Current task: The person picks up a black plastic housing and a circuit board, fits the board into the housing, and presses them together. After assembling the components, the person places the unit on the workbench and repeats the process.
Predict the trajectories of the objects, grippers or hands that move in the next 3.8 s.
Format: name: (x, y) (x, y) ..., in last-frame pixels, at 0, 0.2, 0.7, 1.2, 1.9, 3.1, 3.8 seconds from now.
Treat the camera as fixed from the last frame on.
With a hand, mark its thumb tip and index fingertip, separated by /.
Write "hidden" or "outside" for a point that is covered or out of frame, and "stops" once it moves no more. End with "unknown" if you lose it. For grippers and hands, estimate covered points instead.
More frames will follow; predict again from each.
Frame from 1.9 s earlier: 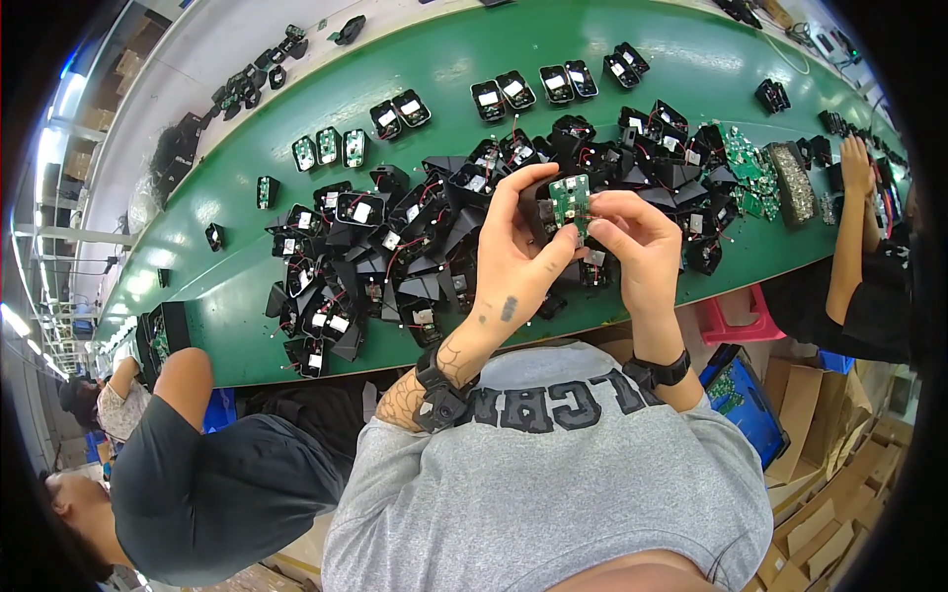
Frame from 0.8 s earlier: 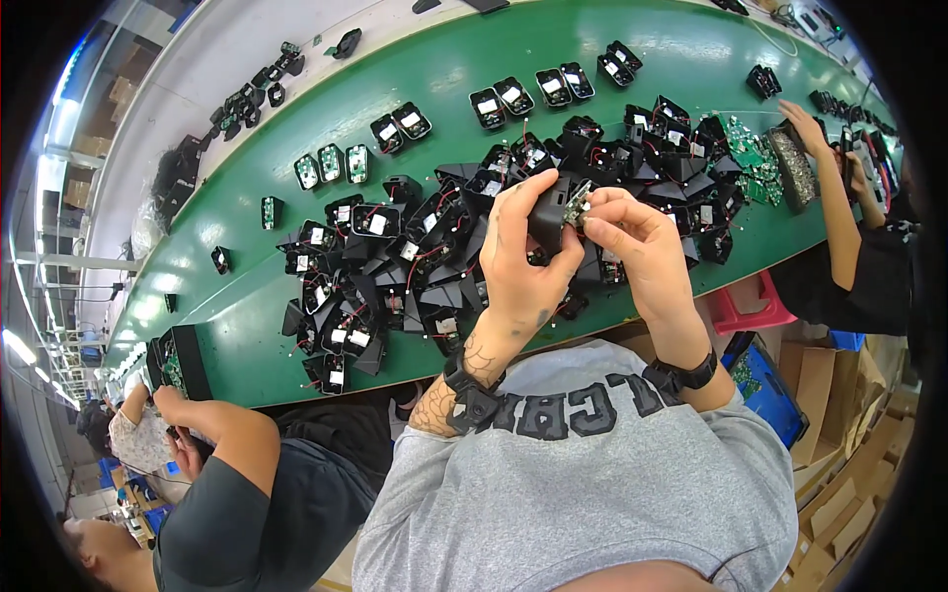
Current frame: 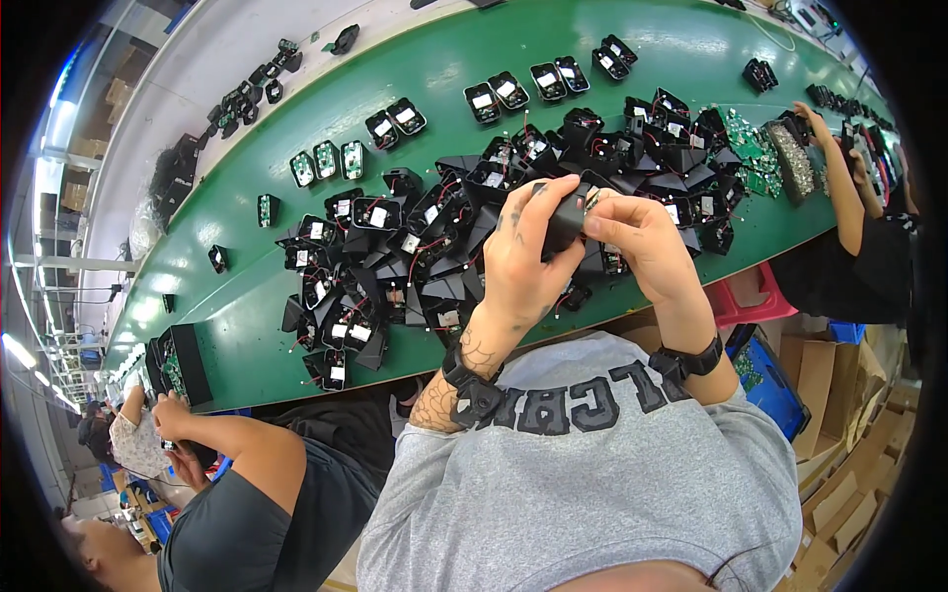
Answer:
black plastic housing: (564, 221) (562, 221) (551, 206) (568, 207) (565, 202) (581, 217) (585, 228)
green circuit board: (590, 203) (588, 202) (567, 206) (589, 203) (574, 200) (587, 215) (586, 228)
left hand: (567, 229)/(567, 177) (569, 231)/(567, 179) (578, 225)/(560, 168) (592, 226)/(583, 178) (565, 203)/(566, 147) (596, 253)/(571, 147) (596, 266)/(588, 166)
right hand: (588, 230)/(581, 226) (586, 230)/(582, 225) (596, 255)/(588, 203) (615, 235)/(600, 180) (597, 233)/(587, 185) (590, 227)/(576, 167) (584, 236)/(575, 184)

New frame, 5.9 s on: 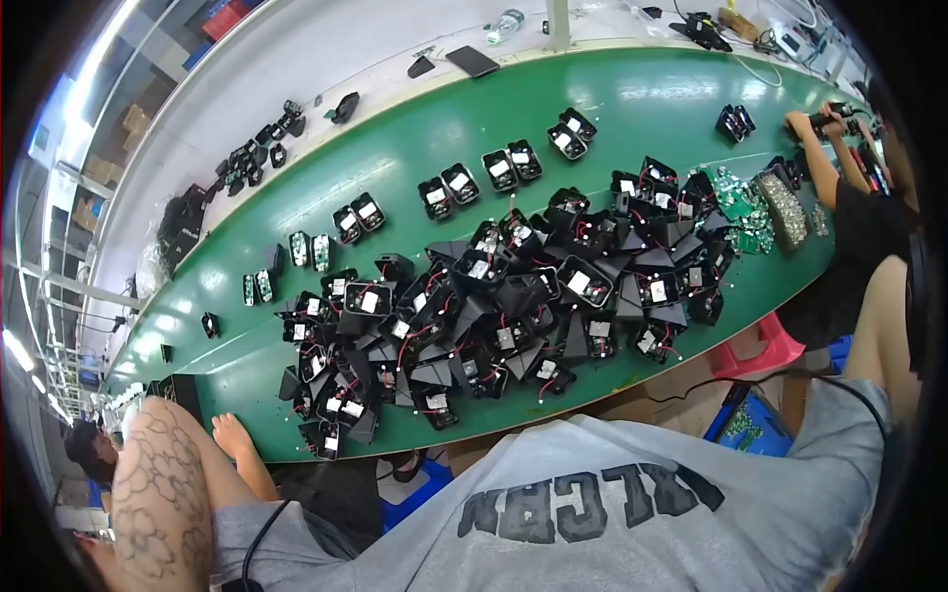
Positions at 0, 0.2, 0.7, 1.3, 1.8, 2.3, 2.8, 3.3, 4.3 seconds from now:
black plastic housing: (348, 225) (348, 225) (348, 225) (305, 195) (543, 305) (524, 339) (533, 347) (533, 337) (537, 331)
green circuit board: hidden hidden hidden hidden (752, 280) (588, 321) (581, 329) (568, 331) (579, 310)
left hand: (217, 410)/(223, 408) (183, 257)/(190, 233) (352, 222)/(336, 225) (300, 202)/(295, 198) (522, 313)/(532, 256) (548, 348)/(521, 300) (547, 366)/(553, 328) (549, 360)/(535, 298) (535, 366)/(524, 298)

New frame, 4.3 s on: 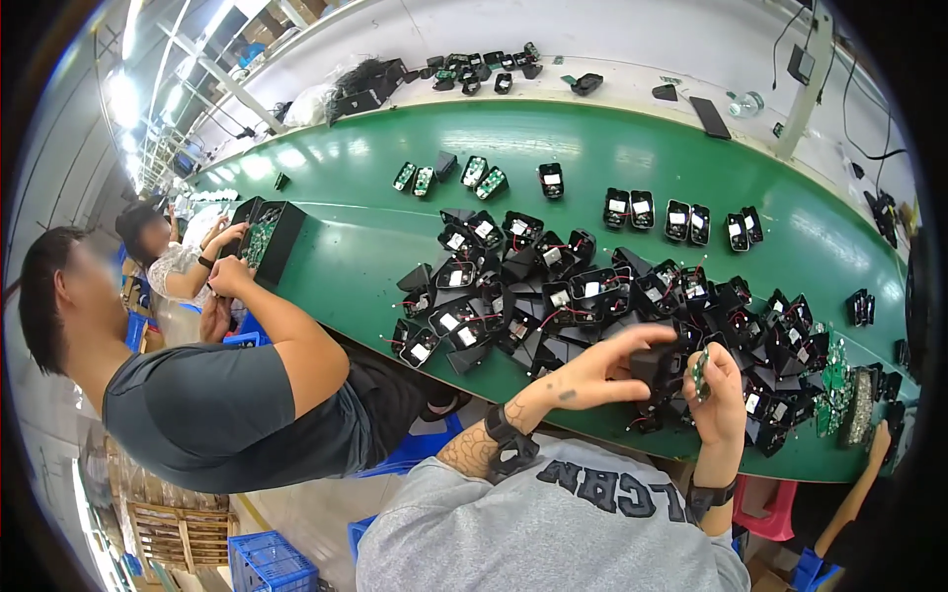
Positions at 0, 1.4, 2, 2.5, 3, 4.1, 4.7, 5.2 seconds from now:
black plastic housing: (658, 370) (652, 341) (653, 342) (653, 332) (656, 341) (645, 354) (655, 356) (665, 356)
green circuit board: (699, 373) (672, 351) (664, 349) (665, 335) (674, 341) (664, 371) (667, 375) (675, 362)
left hand: (644, 397)/(667, 337) (657, 358)/(653, 314) (664, 353)/(667, 316) (656, 340)/(662, 297) (657, 344)/(667, 305) (652, 355)/(656, 318) (655, 379)/(676, 323) (660, 355)/(676, 307)
right hand: (708, 362)/(705, 366) (674, 383)/(682, 348) (678, 362)/(682, 354) (674, 364)/(682, 359) (670, 367)/(680, 359) (668, 410)/(681, 370) (658, 412)/(688, 366) (659, 400)/(677, 353)

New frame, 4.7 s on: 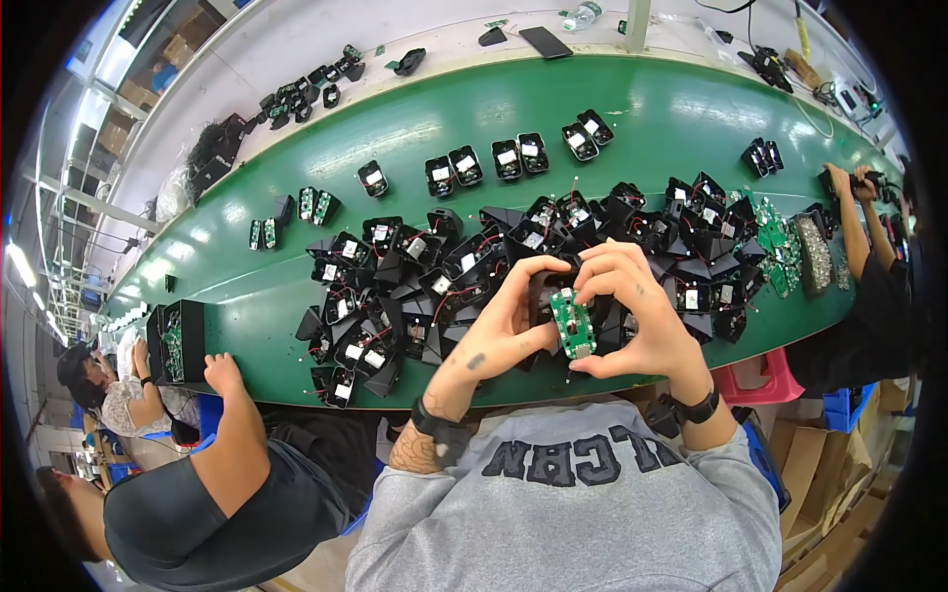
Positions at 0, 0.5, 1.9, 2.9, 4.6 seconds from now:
black plastic housing: (554, 306) (567, 300) (609, 185) (654, 152) (654, 152)
green circuit board: (572, 323) (577, 303) (606, 182) (654, 150) (654, 150)
black plastic housing: (372, 179) (372, 179) (372, 179) (376, 161) (712, 262)
left hand: (565, 328)/(565, 262) (562, 302)/(560, 246) (518, 207)/(509, 163) (374, 168)/(366, 151) (627, 304)/(631, 257)
right hand: (583, 360)/(592, 304) (581, 346)/(574, 295) (617, 188)/(608, 158) (649, 182)/(640, 169) (691, 305)/(673, 286)

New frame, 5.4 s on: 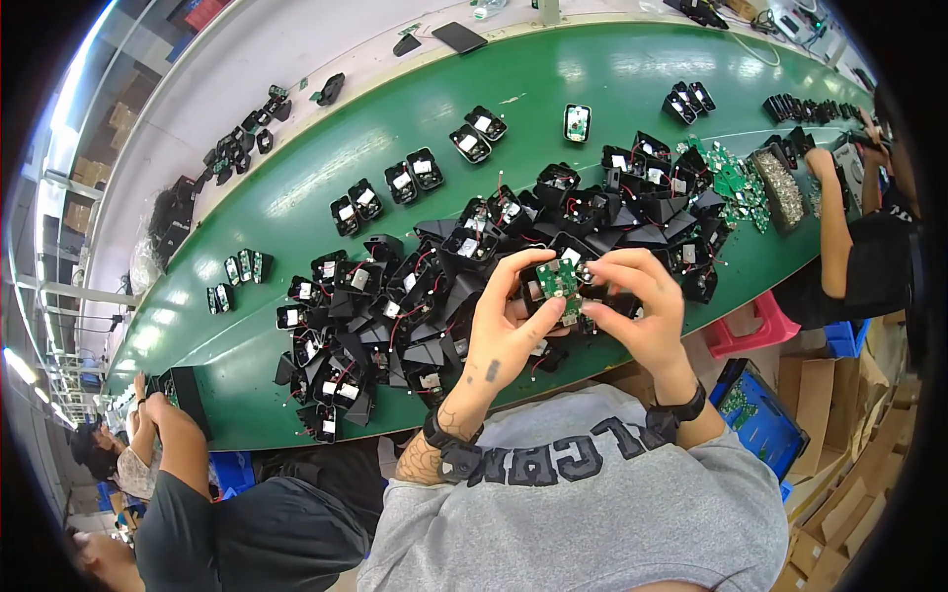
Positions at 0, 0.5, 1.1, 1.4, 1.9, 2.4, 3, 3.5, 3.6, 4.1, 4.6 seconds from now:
black plastic housing: (541, 289) (529, 283) (527, 297) (527, 302) (530, 305) (535, 308) (537, 310) (534, 311) (534, 314) (536, 316) (526, 308)
green circuit board: (560, 286) (550, 275) (554, 288) (555, 290) (559, 292) (561, 293) (564, 298) (561, 301) (561, 303) (553, 316) (555, 307)
left hand: (563, 303)/(549, 254) (552, 297)/(535, 247) (539, 310)/(547, 251) (536, 320)/(552, 257) (539, 323)/(551, 264) (543, 318)/(549, 264) (546, 321)/(557, 268) (544, 323)/(553, 272) (544, 323)/(552, 274) (555, 335)/(534, 269) (541, 317)/(535, 258)
right hand: (588, 307)/(592, 266) (573, 295)/(571, 276) (558, 317)/(561, 308) (552, 321)/(558, 314) (553, 315)/(552, 309) (562, 322)/(565, 317) (560, 321)/(562, 318) (558, 318)/(561, 311) (559, 317)/(562, 310) (577, 356)/(564, 312) (555, 348)/(558, 291)

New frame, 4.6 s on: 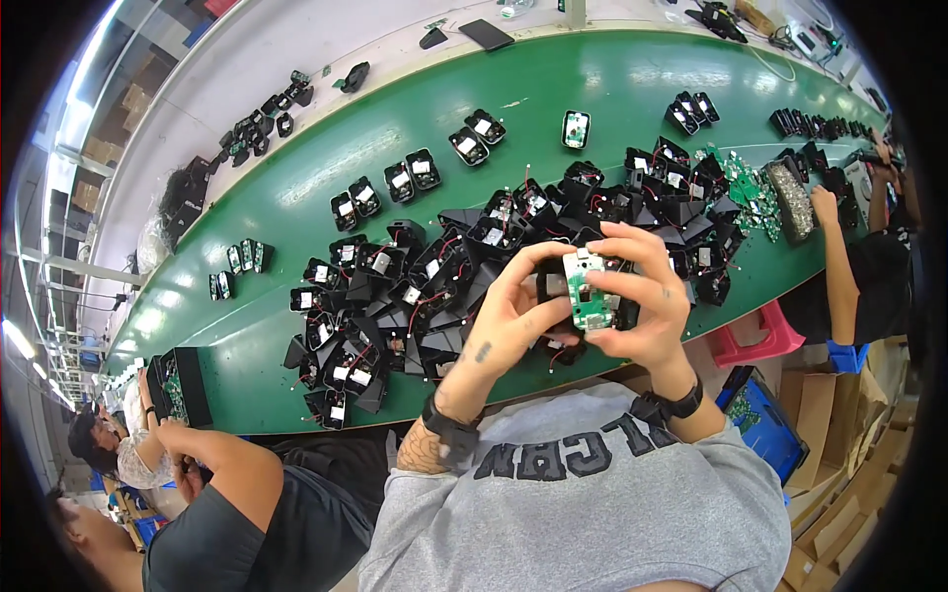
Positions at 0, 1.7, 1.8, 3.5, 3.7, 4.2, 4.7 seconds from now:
black plastic housing: (563, 290) (451, 164) (456, 146) (510, 135) stops
green circuit board: (591, 290) (452, 158) (456, 139) (510, 133) stops
black plastic housing: (344, 212) (344, 212) (344, 212) (286, 164) (362, 187) (555, 310) (557, 317)
green circuit board: hidden hidden hidden hidden (755, 208) (618, 300) (607, 311)
left hand: (572, 304)/(568, 246) (457, 193)/(449, 155) (465, 172)/(455, 138) (279, 156)/(286, 146) (349, 185)/(366, 168) (549, 346)/(539, 278) (554, 349)/(542, 283)
right hand: (584, 334)/(592, 277) (755, 171)/(753, 161) (756, 172)/(756, 163) (770, 189)/(770, 192) (766, 189)/(755, 190) (634, 294)/(614, 289) (617, 311)/(588, 309)

